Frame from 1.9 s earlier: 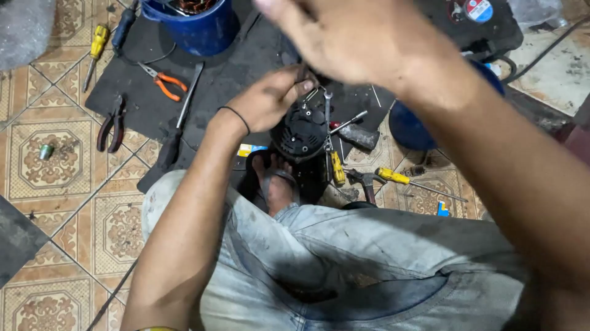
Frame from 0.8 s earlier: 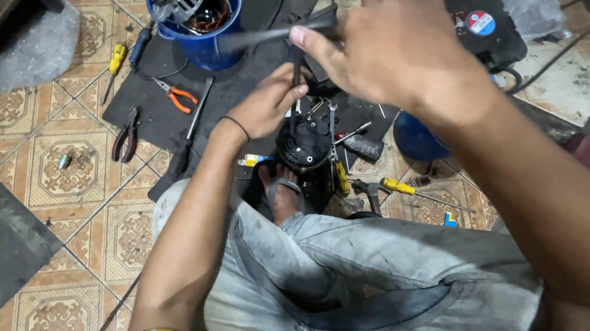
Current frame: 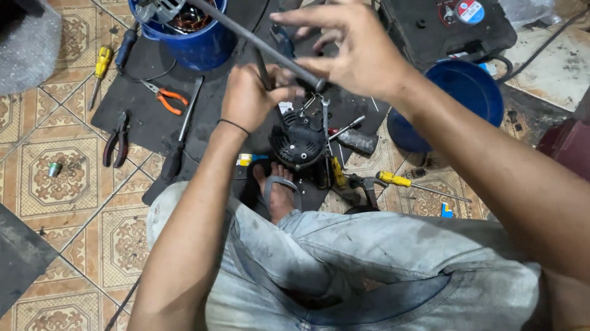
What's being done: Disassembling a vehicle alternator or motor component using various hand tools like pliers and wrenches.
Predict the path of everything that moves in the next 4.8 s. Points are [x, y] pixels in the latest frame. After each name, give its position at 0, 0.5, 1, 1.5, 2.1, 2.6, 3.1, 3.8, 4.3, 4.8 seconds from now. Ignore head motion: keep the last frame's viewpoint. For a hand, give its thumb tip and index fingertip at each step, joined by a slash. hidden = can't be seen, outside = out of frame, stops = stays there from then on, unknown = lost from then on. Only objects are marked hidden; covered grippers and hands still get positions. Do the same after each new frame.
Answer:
dark T-handle socket wrench: [263, 69] [290, 67] [296, 68] [300, 65] [288, 74] [298, 70] [292, 82] [288, 78] [291, 81] [289, 82]
left hand: [299, 94]/[286, 88] [294, 100]/[288, 95] [293, 108]/[272, 111] [298, 108]/[285, 101] [283, 110]/[279, 105] [296, 116]/[281, 106] [274, 131]/[283, 125] [279, 136]/[281, 128] [282, 137]/[283, 122] [285, 135]/[289, 106]
right hand: [297, 66]/[277, 20] [298, 40]/[271, 31] [282, 70]/[270, 46] [284, 73]/[280, 59] [286, 77]/[289, 64] [285, 72]/[282, 55] [291, 73]/[273, 48] [287, 85]/[285, 79] [292, 85]/[283, 58] [282, 96]/[293, 94]

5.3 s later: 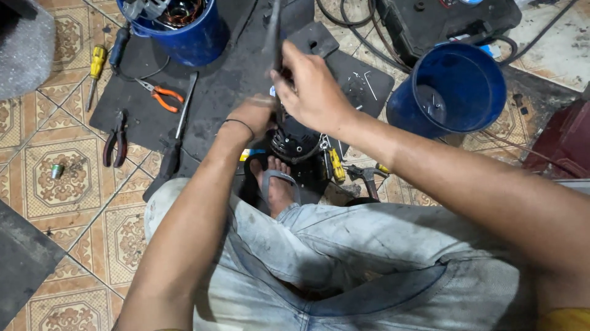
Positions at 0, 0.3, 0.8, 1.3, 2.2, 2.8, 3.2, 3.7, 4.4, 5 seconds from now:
dark T-handle socket wrench: [277, 75] [280, 72] [280, 71] [297, 50] [276, 17] outside [402, 18] [505, 60] [467, 104] [421, 132]
left hand: [267, 126]/[275, 116] [272, 131]/[274, 118] [272, 132]/[277, 117] [281, 108]/[281, 93] [218, 50]/[282, 42] [222, 46]/[276, 32] [239, 88]/[298, 58] [231, 127]/[317, 91] [271, 121]/[323, 134] [303, 127]/[338, 141]
right hand: [276, 76]/[275, 70] [275, 84]/[268, 69] [273, 82]/[270, 77] outside/[303, 28] outside/[312, 9] [317, 0]/[330, 10] outside outside [507, 67]/[513, 61] [480, 79]/[483, 95]

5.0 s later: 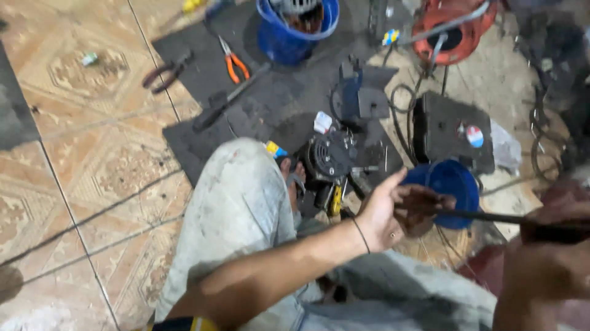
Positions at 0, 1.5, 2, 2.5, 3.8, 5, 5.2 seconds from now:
dark T-handle socket wrench: [498, 219] outside [511, 176] [560, 177] [469, 113] [481, 105] [472, 113]
left hand: [404, 169]/[435, 194] [360, 89]/[377, 103] [339, 72]/[342, 70] [340, 88]/[348, 87] [312, 145]/[320, 132] [312, 144]/[321, 131] [316, 138]/[321, 129]
right hand: [538, 208]/[549, 218] [457, 147]/[464, 144] [455, 187]/[460, 186] [505, 173]/[496, 177] [447, 97]/[421, 123] [450, 88]/[420, 110] [476, 102]/[462, 106]

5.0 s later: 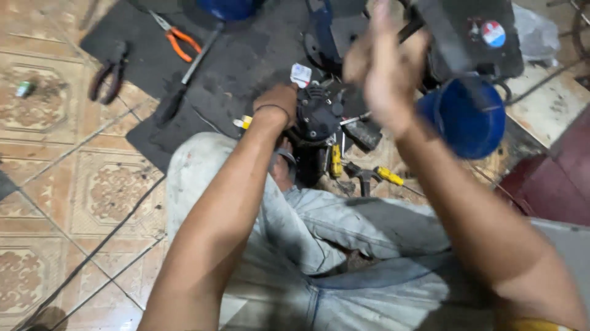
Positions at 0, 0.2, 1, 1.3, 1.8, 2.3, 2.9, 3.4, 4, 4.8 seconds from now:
dark T-handle socket wrench: [410, 32] [390, 73] [372, 108] [361, 176] stops
silver Y-shaped socket wrench: [338, 124] [338, 124] [338, 124] [347, 121] [387, 122] [386, 126] hidden [335, 116] [233, 137] [170, 135]
left hand: [284, 117]/[292, 99] [286, 110]/[291, 97] [286, 111]/[292, 89] [283, 114]/[289, 88] [285, 113]/[292, 88] [289, 101]/[299, 88] [337, 112]/[348, 115] [323, 52]/[333, 78] [298, 132]/[312, 83] [301, 129]/[309, 80]
right hand: [388, 11]/[363, 52] [452, 8]/[435, 20] [360, 118]/[368, 101] [357, 117]/[356, 118] [387, 122]/[400, 112] [422, 109]/[408, 110] [408, 92]/[401, 97] [374, 84]/[378, 71] [339, 100]/[344, 100] [335, 102]/[338, 95]

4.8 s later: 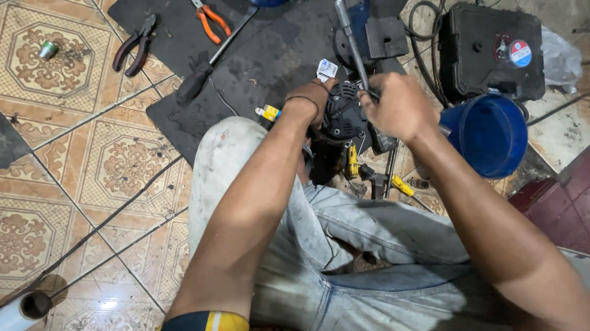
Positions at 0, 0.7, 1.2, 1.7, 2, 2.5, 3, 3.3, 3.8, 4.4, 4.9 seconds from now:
silver Y-shaped socket wrench: [368, 90] [356, 78] [354, 89] [351, 94] [349, 104] [345, 107] [327, 101] [348, 104] [353, 96] [343, 91] [343, 84]
left hand: [321, 127]/[334, 78] [325, 136]/[330, 79] [329, 149]/[344, 91] [327, 150]/[349, 102] [343, 128]/[341, 110] [339, 120]/[336, 116] [337, 115]/[337, 108] [342, 117]/[343, 109] [352, 113]/[340, 104] [339, 113]/[334, 110] [326, 108]/[337, 106]
right hand: [368, 102]/[369, 95] [350, 106]/[364, 79] [351, 104]/[361, 94] [359, 120]/[334, 112] [334, 125]/[328, 108] [381, 123]/[352, 105] [316, 119]/[327, 87] [361, 108]/[387, 132] [363, 88]/[380, 113] [344, 76]/[341, 81] [344, 76]/[352, 74]

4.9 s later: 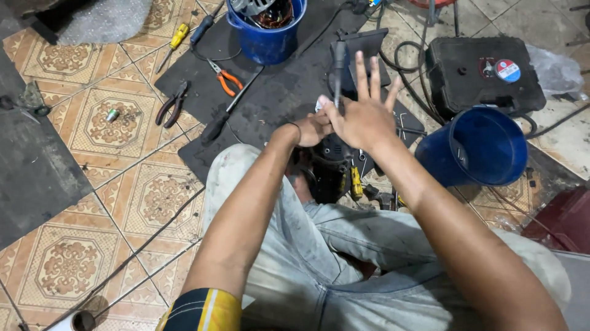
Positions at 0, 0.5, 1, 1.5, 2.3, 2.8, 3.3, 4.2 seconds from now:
left hand: [327, 132]/[338, 130] [334, 128]/[331, 129] [334, 126]/[329, 130] [323, 132]/[334, 129] [323, 135]/[328, 134] [329, 136]/[325, 132] [333, 136]/[322, 124] [328, 132]/[329, 121]
right hand: [325, 99]/[338, 98] [333, 101]/[359, 128] [333, 90]/[346, 91] [321, 100]/[323, 96] [323, 97]/[326, 99] [326, 138]/[336, 114] [337, 126]/[325, 103] [326, 115]/[330, 132]

